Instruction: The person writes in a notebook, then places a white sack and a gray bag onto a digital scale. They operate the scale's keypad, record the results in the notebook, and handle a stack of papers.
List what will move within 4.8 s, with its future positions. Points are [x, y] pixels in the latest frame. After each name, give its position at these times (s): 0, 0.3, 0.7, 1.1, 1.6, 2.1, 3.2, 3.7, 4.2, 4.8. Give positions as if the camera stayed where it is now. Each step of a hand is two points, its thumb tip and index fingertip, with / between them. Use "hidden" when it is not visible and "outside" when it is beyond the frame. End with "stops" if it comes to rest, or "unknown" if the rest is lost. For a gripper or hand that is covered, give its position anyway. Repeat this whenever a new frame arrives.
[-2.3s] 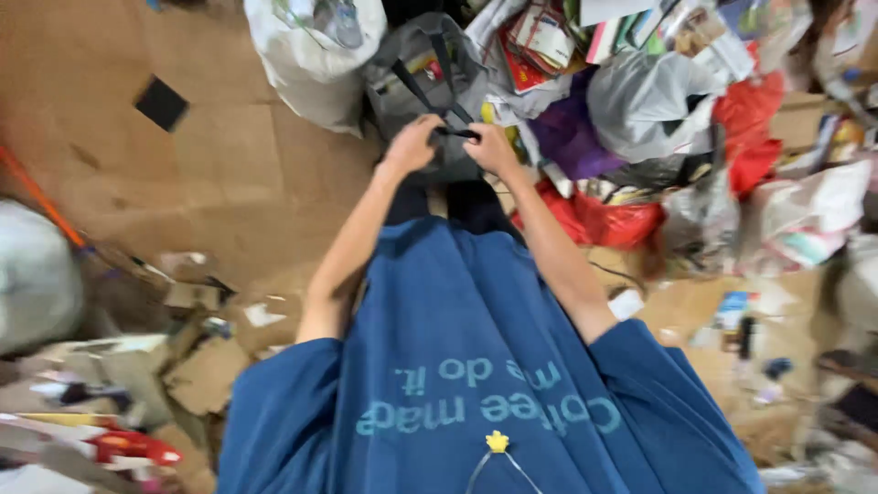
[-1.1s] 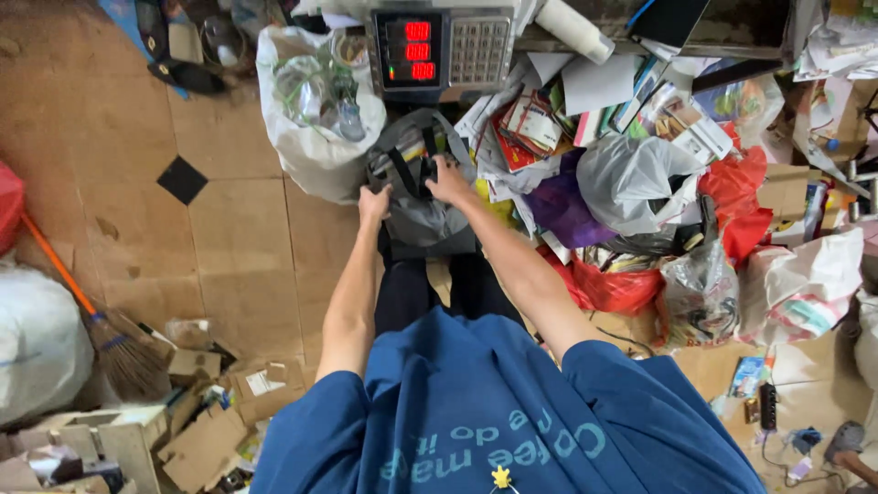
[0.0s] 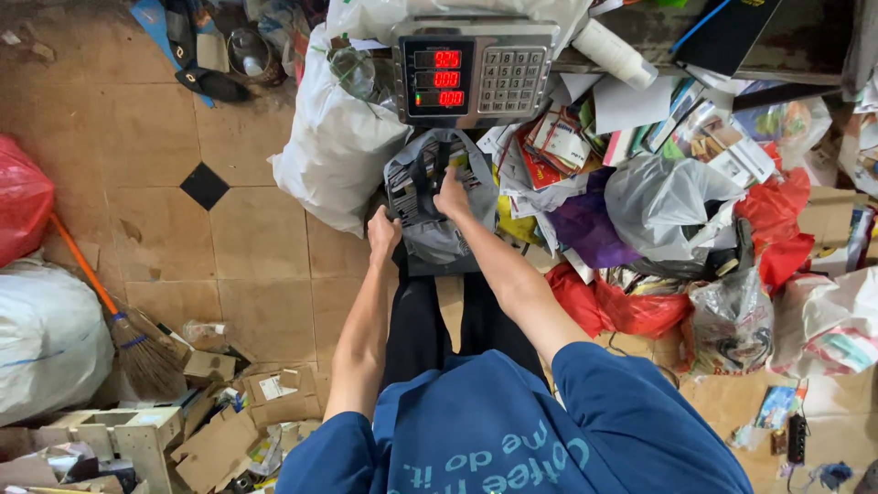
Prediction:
gray bag with dark straps: [436, 196] [438, 201] [435, 225] [443, 245] [445, 260] [444, 242] [447, 237] [446, 213] [439, 204] [434, 201]
left hand: [398, 216]/[387, 214] [399, 210]/[388, 210] [397, 228]/[394, 231] [392, 241]/[392, 240] [393, 241]/[395, 242] [412, 221]/[406, 224] [399, 236]/[401, 239] [394, 215]/[396, 222] [399, 223]/[388, 223] [402, 227]/[386, 210]
right hand: [431, 195]/[444, 168] [447, 188]/[448, 192] [464, 241]/[458, 232] [476, 271]/[471, 261] [480, 276]/[474, 271] [467, 230]/[460, 228] [469, 244]/[461, 246] [477, 234]/[468, 234] [465, 225]/[473, 222] [457, 214]/[464, 207]

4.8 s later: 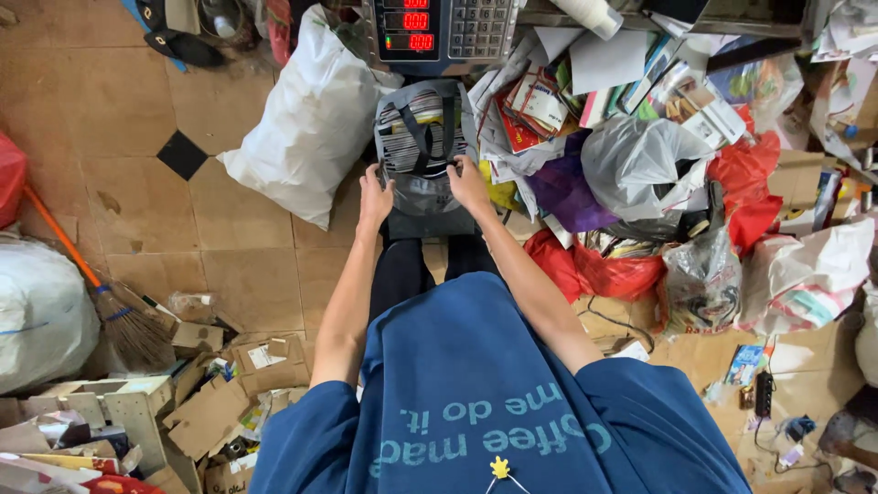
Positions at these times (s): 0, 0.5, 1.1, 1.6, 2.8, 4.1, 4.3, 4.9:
left hand: [392, 179]/[376, 162] [396, 182]/[382, 161] [398, 182]/[393, 164] outside [384, 95]/[377, 39] stops
right hand: [448, 165]/[456, 159] [442, 186]/[448, 168] [440, 199]/[450, 179] [459, 72]/[493, 18] [442, 66]/outside [440, 60]/outside [439, 61]/outside [442, 66]/outside

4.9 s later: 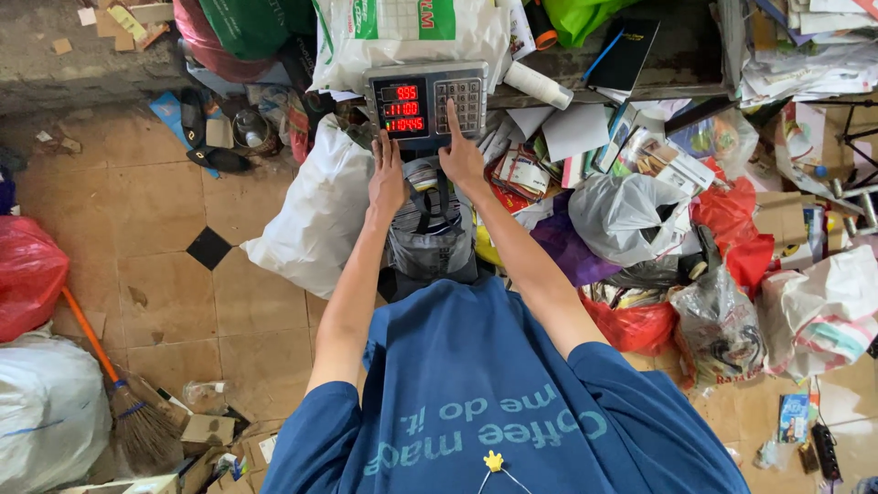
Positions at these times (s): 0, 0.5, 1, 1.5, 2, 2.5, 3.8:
right hand: [444, 151]/[455, 100] [453, 170]/[470, 120] [452, 163]/[471, 115] stops

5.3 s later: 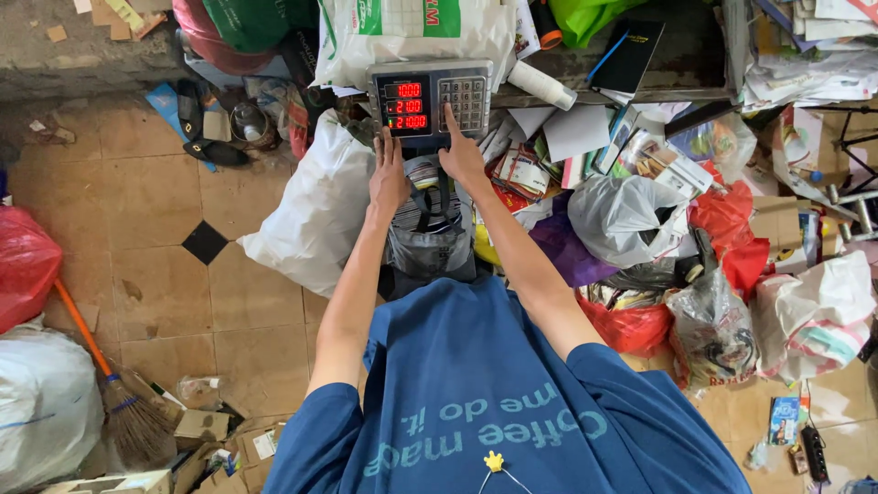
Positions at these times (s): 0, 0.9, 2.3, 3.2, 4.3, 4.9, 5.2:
right hand: [444, 151]/[451, 101] [443, 163]/[455, 110] [446, 169]/[454, 116] [466, 139]/[483, 87] [447, 152]/[462, 99] [444, 164]/[458, 114] [454, 178]/[472, 133]

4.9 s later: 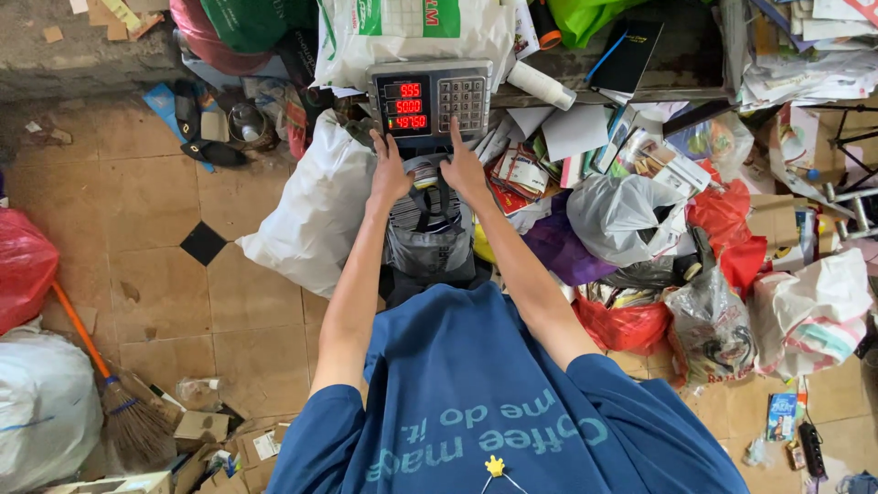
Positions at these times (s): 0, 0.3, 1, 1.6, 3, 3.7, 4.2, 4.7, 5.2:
black notebook: [626, 56] [626, 56] [626, 56] [626, 56] [447, 218] [407, 216] [396, 208] [400, 213] [459, 181]
blue pen: [606, 56] [606, 56] [606, 56] [606, 56] [429, 180] [377, 187] [386, 200] [444, 183] [489, 173]
left hand: [414, 173]/[385, 132] [411, 173]/[383, 131] [410, 174]/[384, 131] [493, 222]/[499, 211] [443, 222]/[441, 218] [368, 208]/[403, 200] [397, 217]/[403, 202] [393, 196]/[409, 183] [376, 180]/[383, 177]
right hand: [444, 164]/[458, 113] [454, 178]/[472, 133] [450, 160]/[465, 110] [569, 146]/[585, 145] [494, 194]/[502, 168] [428, 193]/[426, 163] [405, 227]/[396, 214] [436, 186]/[445, 174] [479, 181]/[491, 174]

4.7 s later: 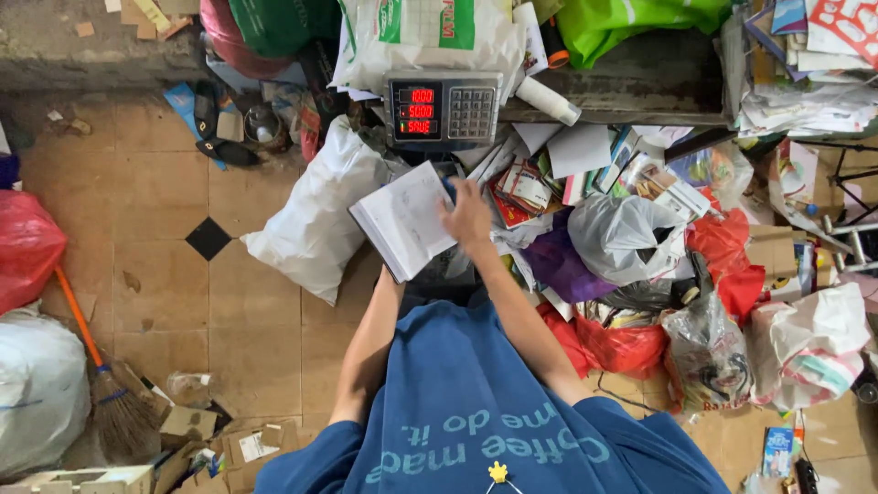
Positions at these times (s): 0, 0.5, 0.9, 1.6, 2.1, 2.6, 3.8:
black notebook: [406, 220] [464, 192] [451, 191] [440, 221] [405, 215] [400, 214] [427, 209]
blue pen: [450, 192] [493, 185] [492, 189] [469, 213] [477, 193] [424, 217] [461, 233]
left hand: [400, 204]/[416, 193] [384, 188]/[391, 185] [445, 199]/[445, 191] [440, 233]/[441, 221] [412, 228]/[403, 216] [409, 230]/[398, 214] [420, 225]/[425, 212]
right hand: [442, 196]/[452, 185] [484, 193]/[496, 187] [465, 194]/[464, 190] [455, 215]/[452, 218] [484, 181]/[477, 172] [443, 232]/[449, 231] [423, 220]/[437, 220]

